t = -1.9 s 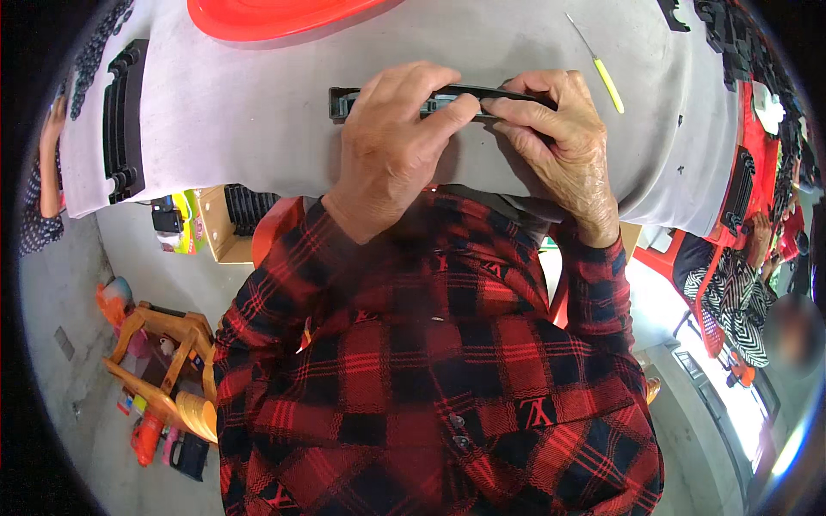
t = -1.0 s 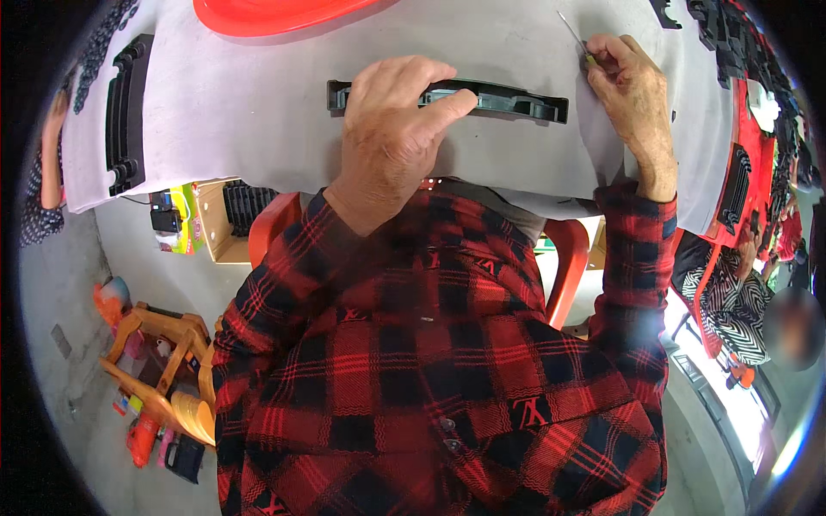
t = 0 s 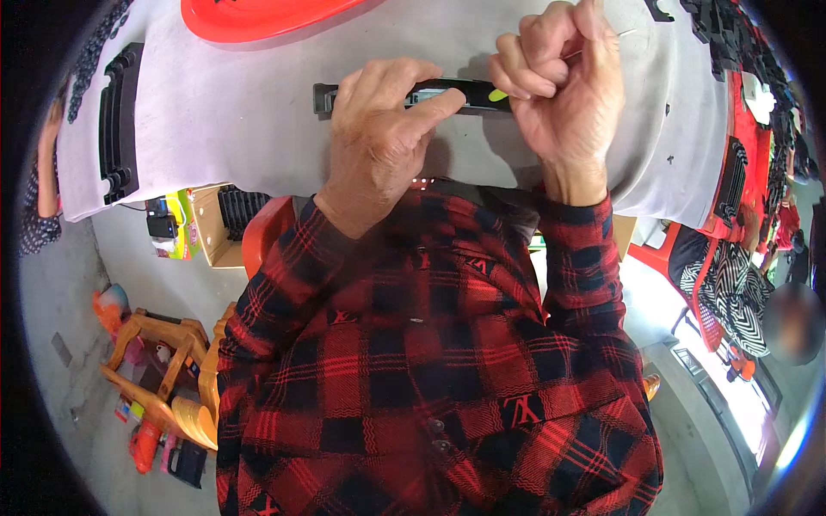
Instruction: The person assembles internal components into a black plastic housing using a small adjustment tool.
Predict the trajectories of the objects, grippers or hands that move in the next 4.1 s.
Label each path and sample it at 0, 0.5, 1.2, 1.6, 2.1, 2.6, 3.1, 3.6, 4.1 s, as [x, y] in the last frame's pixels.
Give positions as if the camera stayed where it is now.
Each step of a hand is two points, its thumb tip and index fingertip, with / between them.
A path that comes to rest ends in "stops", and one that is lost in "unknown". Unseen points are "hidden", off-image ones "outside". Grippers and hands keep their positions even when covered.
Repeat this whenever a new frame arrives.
small yellow-handled screwdriver: [558, 63] [550, 71] [524, 68] [522, 67] [522, 69] [529, 73] [526, 73] [536, 68] [523, 68]
right hand: [619, 13]/[563, 66] [622, 41]/[567, 50] [583, 4]/[537, 62] [579, 2]/[537, 62] outside/[518, 58] [568, 4]/[534, 54] outside/[526, 56] outside/[534, 51] outside/[512, 50]

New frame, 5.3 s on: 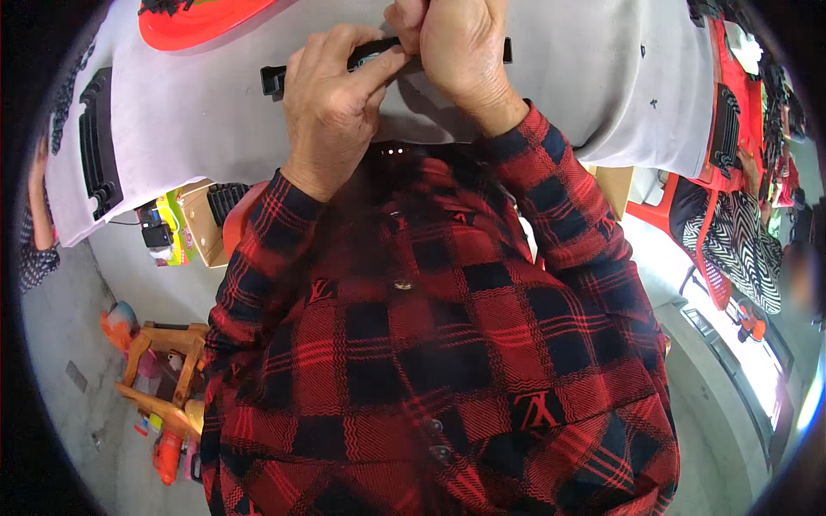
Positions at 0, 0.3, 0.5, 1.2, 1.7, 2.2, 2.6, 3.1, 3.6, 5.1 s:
long black plastic housing: [383, 54] [391, 54] [383, 58] [366, 63] [383, 62] [385, 62] [369, 62] [379, 68] [305, 103] [91, 156]
small yellow-handled screwdriver: [445, 23] [478, 22] [572, 2] [568, 23] stops
left hand: [378, 78]/[404, 54] [390, 74]/[409, 53] [386, 75]/[405, 50] [344, 93]/[340, 54] [364, 82]/[351, 42] [362, 79]/[354, 41] [357, 84]/[351, 47] [373, 81]/[368, 44] [290, 133]/[260, 112] [99, 145]/[80, 156]
right hand: outside/[415, 16] outside/[454, 2] outside [445, 73]/[454, 60] [418, 94]/[435, 69] [430, 89]/[440, 65] [376, 84]/[377, 75] [391, 73]/[386, 68] [449, 45]/[437, 34] [435, 62]/[437, 55]

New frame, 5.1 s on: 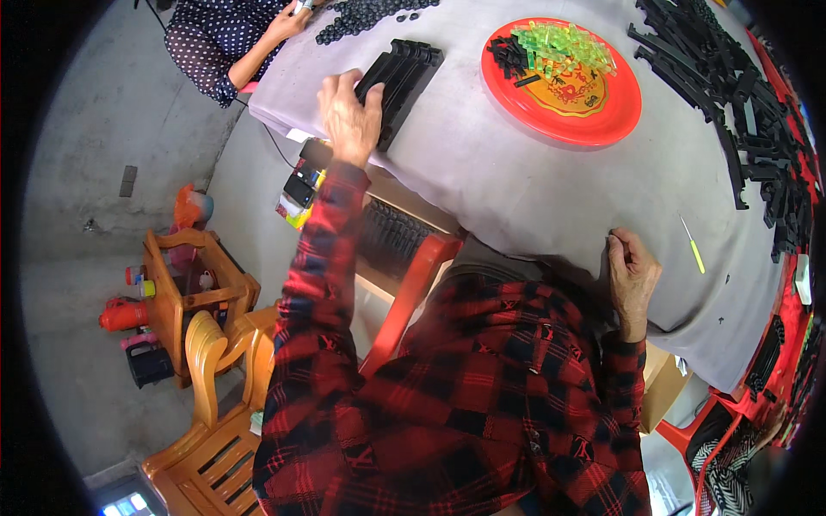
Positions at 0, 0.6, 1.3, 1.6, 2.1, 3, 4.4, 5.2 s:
long black plastic housing: [365, 85] [377, 81] [327, 224] [386, 245] hidden hidden hidden hidden
stack of black plastic housings: [398, 90] [398, 92] [342, 229] [398, 247] [429, 262] [437, 258] hidden hidden
left hand: [378, 88]/[357, 74] [405, 90]/[380, 73] [350, 231]/[328, 231] [405, 251]/[382, 242] [435, 268]/[417, 251] [442, 273]/[430, 258] [583, 306]/[592, 298] [588, 334]/[584, 313]
right hand: [613, 238]/[615, 233] [613, 238]/[616, 235] [643, 239]/[644, 233] [653, 242]/[654, 239] [654, 243]/[656, 241] [654, 247]/[657, 244] [512, 317]/[514, 302] [501, 319]/[495, 296]

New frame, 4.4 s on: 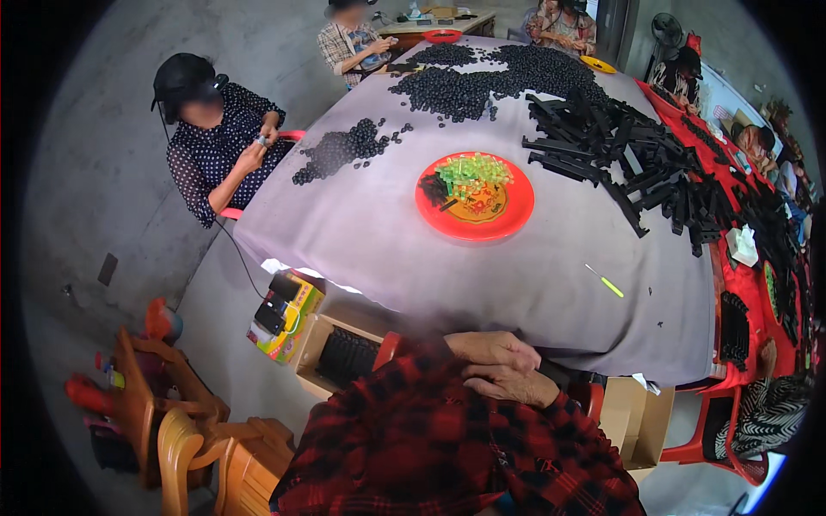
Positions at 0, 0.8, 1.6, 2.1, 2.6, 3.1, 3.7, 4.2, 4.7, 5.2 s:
left hand: [525, 359]/[535, 355] [539, 381]/[534, 372] [531, 392]/[541, 377] [538, 376]/[531, 375] [536, 369]/[530, 371] [530, 367]/[531, 363] [532, 366]/[533, 366] [531, 366]/[532, 367] [525, 362]/[528, 360] [499, 301]/[500, 295]
right hand: [470, 389]/[469, 377] [461, 392]/[452, 378] [464, 387]/[456, 378] [464, 388]/[454, 380] [464, 392]/[450, 387] [469, 376]/[457, 374] unknown

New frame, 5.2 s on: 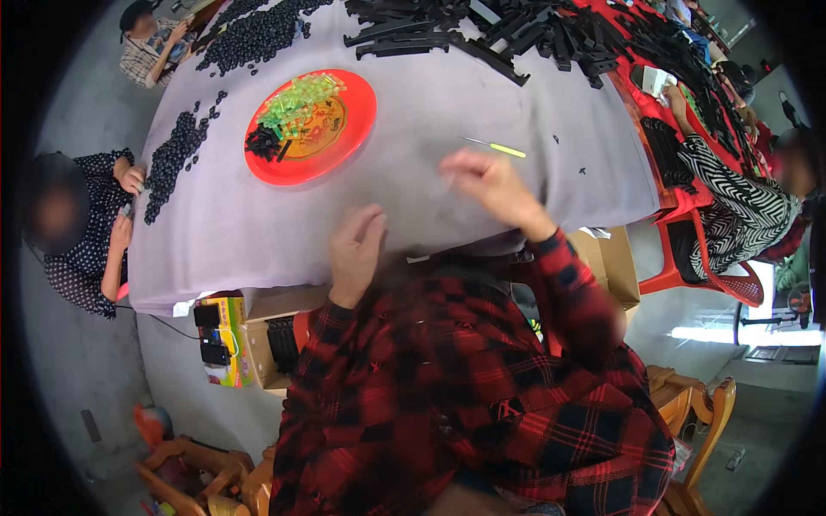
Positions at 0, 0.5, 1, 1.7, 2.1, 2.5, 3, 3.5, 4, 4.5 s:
long black plastic housing: [492, 59] [492, 59] [486, 67] [372, 200] [370, 213] [369, 212] [369, 212] [362, 216] [356, 219] [343, 219]
left hand: [384, 220]/[384, 211] [386, 223]/[384, 214] [393, 225]/[390, 217] [378, 207]/[355, 181] [381, 214]/[357, 187] [379, 214]/[367, 190] [390, 219]/[379, 189] [392, 221]/[381, 193] [394, 215]/[369, 191] [410, 225]/[391, 193]
right hand: [449, 179]/[443, 176] [510, 80]/[530, 70] [510, 85]/[516, 93] [458, 208]/[461, 189] [444, 225]/[447, 208] [445, 224]/[449, 209] [447, 223]/[449, 206] [439, 224]/[443, 196] [428, 224]/[431, 198] [406, 263]/[407, 213]

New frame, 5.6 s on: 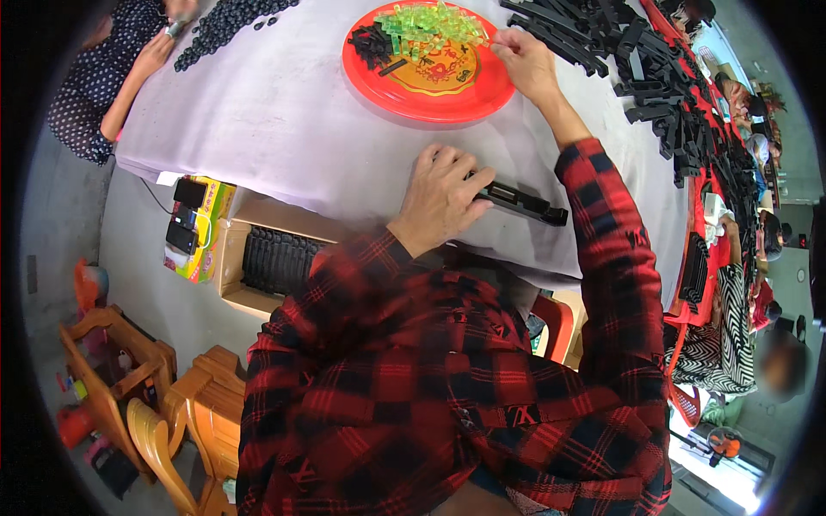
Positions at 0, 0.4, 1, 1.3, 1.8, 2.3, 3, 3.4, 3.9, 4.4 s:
small green level vial: [489, 43] [474, 42] [540, 189] [508, 205] [504, 201] [503, 203] [507, 201] [507, 197] [506, 194] [506, 191]
left hand: [483, 207]/[489, 176] [488, 211]/[493, 181] [484, 210]/[495, 181] [483, 218]/[495, 189] [484, 216]/[494, 187] [490, 215]/[498, 184] [488, 218]/[500, 200] [485, 218]/[501, 203] [482, 216]/[500, 194] [480, 214]/[499, 197]
right hand: [492, 44]/[496, 39] [473, 45]/[484, 41] [546, 192]/[542, 181] [523, 213]/[525, 202] [514, 205]/[520, 200] [516, 205]/[525, 203] [517, 204]/[520, 203] [514, 202]/[518, 194] [497, 216]/[512, 182] [505, 218]/[524, 186]

